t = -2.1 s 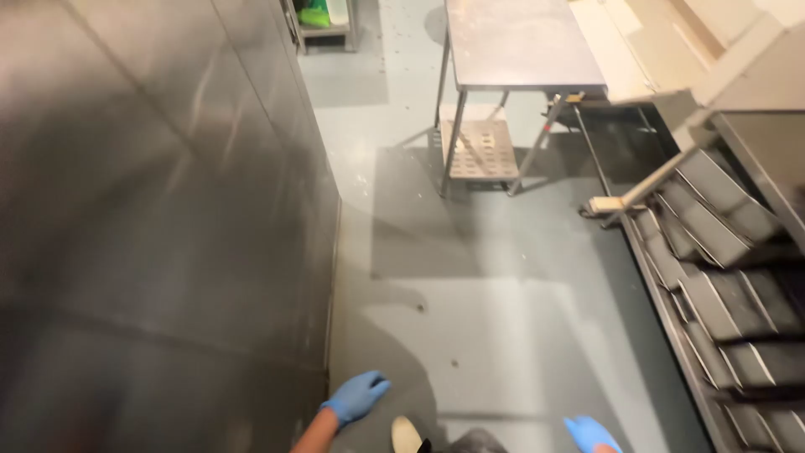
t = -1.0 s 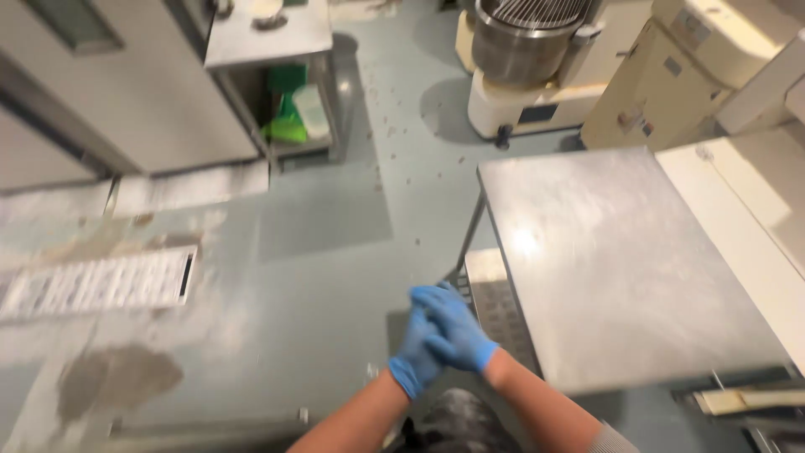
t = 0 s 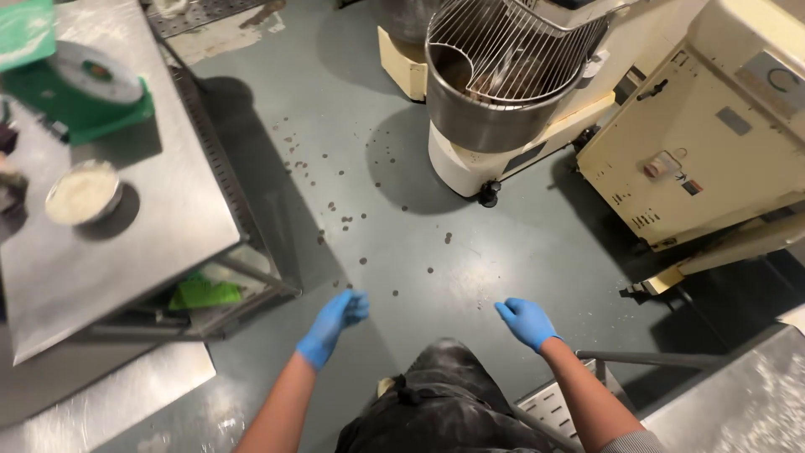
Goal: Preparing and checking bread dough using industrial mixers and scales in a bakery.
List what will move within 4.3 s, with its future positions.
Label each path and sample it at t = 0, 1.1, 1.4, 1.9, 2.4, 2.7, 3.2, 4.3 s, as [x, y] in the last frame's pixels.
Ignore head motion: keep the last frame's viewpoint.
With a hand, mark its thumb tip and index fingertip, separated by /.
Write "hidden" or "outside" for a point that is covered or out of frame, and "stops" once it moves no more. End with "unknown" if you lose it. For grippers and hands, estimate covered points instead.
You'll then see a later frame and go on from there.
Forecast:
left hand: [348, 293]/[362, 294] [329, 80]/[331, 95] [357, 45]/[359, 59] [357, 52]/[356, 65] [341, 62]/[341, 73] [345, 59]/[343, 70] [310, 81]/[305, 89] outside
right hand: [498, 307]/[509, 321] [436, 69]/[439, 83] [453, 70]/[453, 83] [473, 104]/[470, 117] [491, 104]/[495, 112] [484, 107]/[492, 101] [476, 128]/[487, 127] outside

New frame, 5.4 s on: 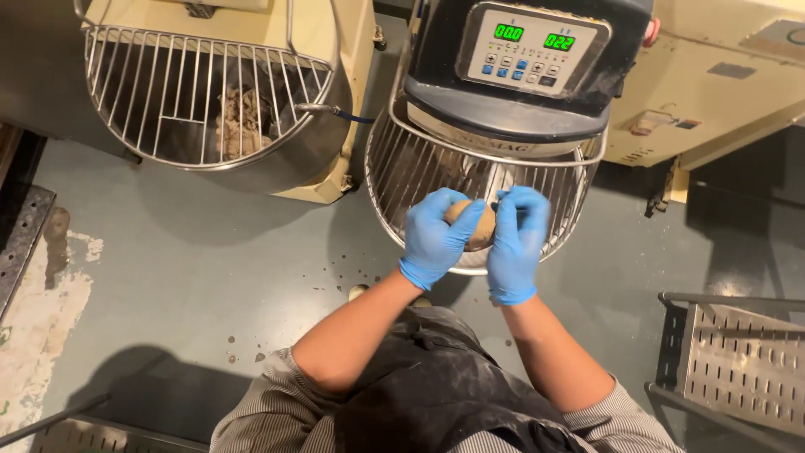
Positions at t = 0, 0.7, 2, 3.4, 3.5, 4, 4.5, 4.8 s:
piece of brown dough: [472, 223] [483, 224] [485, 234] [476, 230] [473, 218] [333, 283] [167, 397] [171, 411]
left hand: [485, 208]/[470, 210] [470, 198]/[473, 213] [445, 192]/[481, 201] [479, 202]/[472, 218] [459, 185]/[449, 189] [253, 249]/[302, 217] [141, 384]/[178, 375] [94, 434]/[118, 356]
right hand: [505, 196]/[509, 203] [476, 220]/[495, 196] [530, 200]/[522, 216] [481, 218]/[478, 201] [460, 214]/[462, 207] [324, 310]/[300, 297] [156, 401]/[117, 386] [157, 403]/[163, 407]

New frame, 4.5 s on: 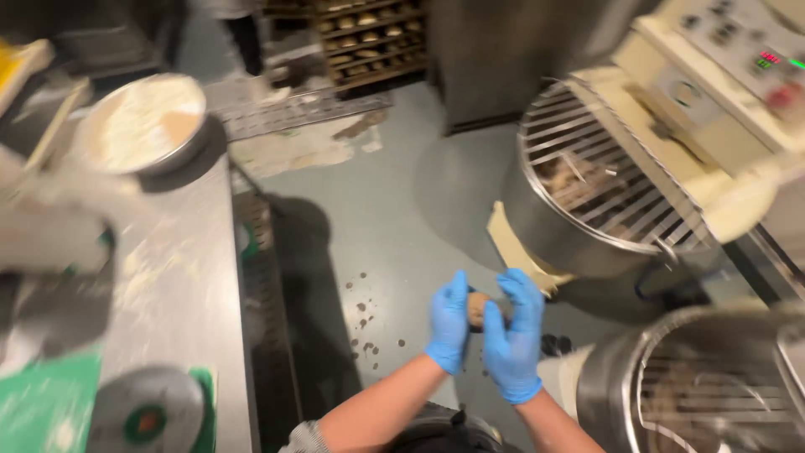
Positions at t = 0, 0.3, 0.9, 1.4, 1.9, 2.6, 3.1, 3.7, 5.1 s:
piece of brown dough: [478, 310] [485, 323] [648, 442] outside outside [676, 420] outside outside hidden
left hand: [458, 279]/[472, 299] [461, 286]/[480, 255] [632, 377]/[656, 418] outside/[735, 407] [731, 423]/[701, 441] [684, 384]/[664, 408] [719, 418]/[710, 376] outside/[669, 451] [485, 339]/[485, 361]
right hand: [492, 309]/[502, 281] [482, 308]/[480, 314] [654, 427]/[656, 441] [744, 439]/outside outside/[747, 429] [695, 415]/[682, 407] [690, 444]/[703, 437] outside [673, 436]/outside

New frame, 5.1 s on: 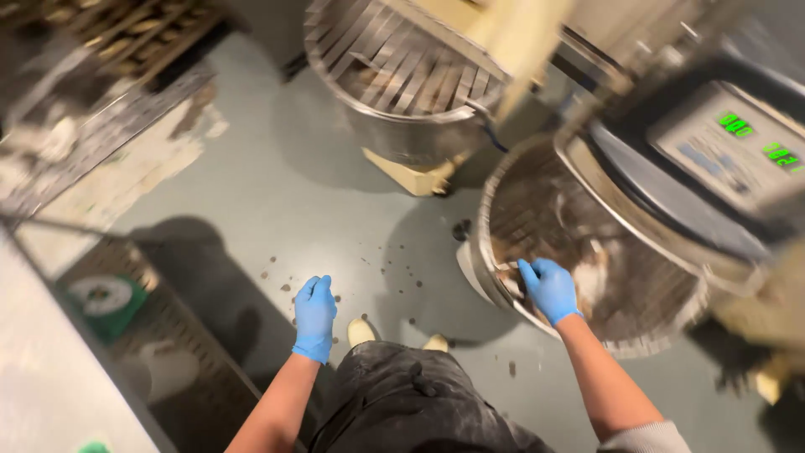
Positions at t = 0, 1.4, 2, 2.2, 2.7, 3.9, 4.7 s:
left hand: [324, 279]/[328, 298] outside outside outside outside outside outside
right hand: [520, 266]/[532, 277] outside outside outside outside outside outside

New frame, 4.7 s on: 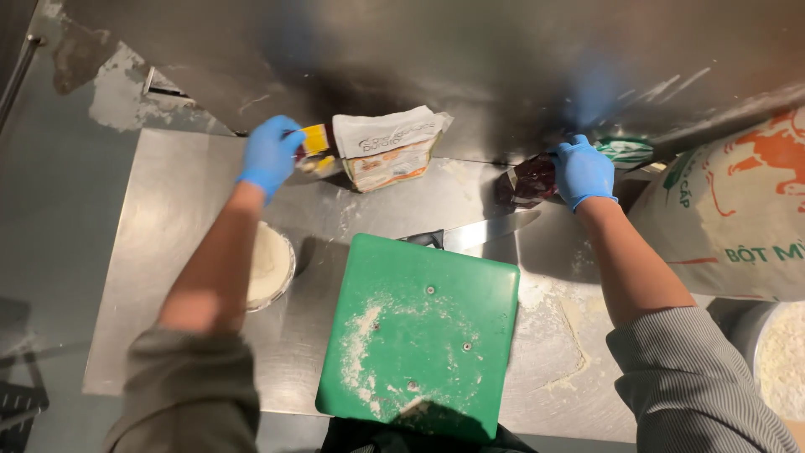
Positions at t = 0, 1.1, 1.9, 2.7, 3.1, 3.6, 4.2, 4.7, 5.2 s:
green kitchen scale with floury tray: [419, 337] [419, 337] [401, 324] [317, 294] [317, 294] [317, 294] hidden hidden hidden
small metal bowl of white dough: [262, 267] hidden [235, 281] [413, 390] [576, 349] [589, 351] stops
dark red packet with yellow label: [314, 148] [500, 167] [497, 166] [497, 166] [497, 166] [497, 166] [497, 166] [497, 166] hidden
left hand: [303, 140]/[301, 138] [487, 165]/[485, 135] [219, 309]/[201, 295] [376, 402]/[362, 375] [529, 344]/[525, 322] [583, 310]/[575, 310] [589, 258]/[583, 287] [739, 357]/[726, 344] outside
right hand: [557, 159]/[559, 155] [561, 165]/[565, 144] [469, 299]/[476, 272] [489, 344]/[480, 329] [571, 368]/[572, 331] [609, 365]/[584, 333] [760, 416]/[730, 424] outside outside

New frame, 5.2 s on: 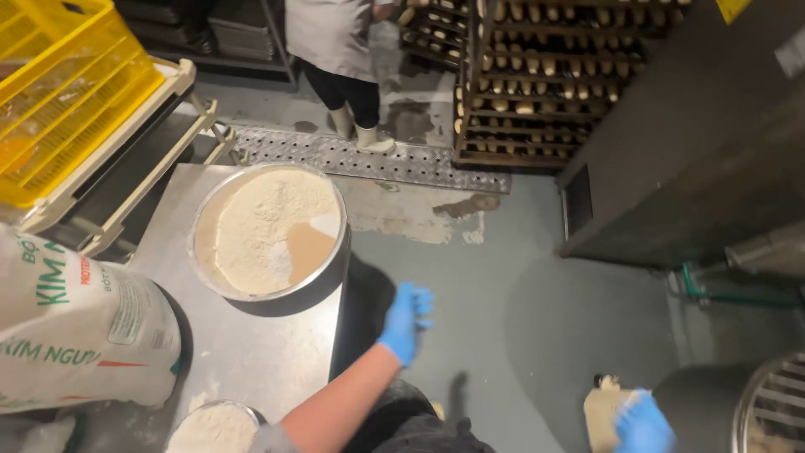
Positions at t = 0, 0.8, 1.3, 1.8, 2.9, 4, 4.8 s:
left hand: [407, 287]/[423, 295] [580, 254]/[599, 274] outside outside outside outside unknown

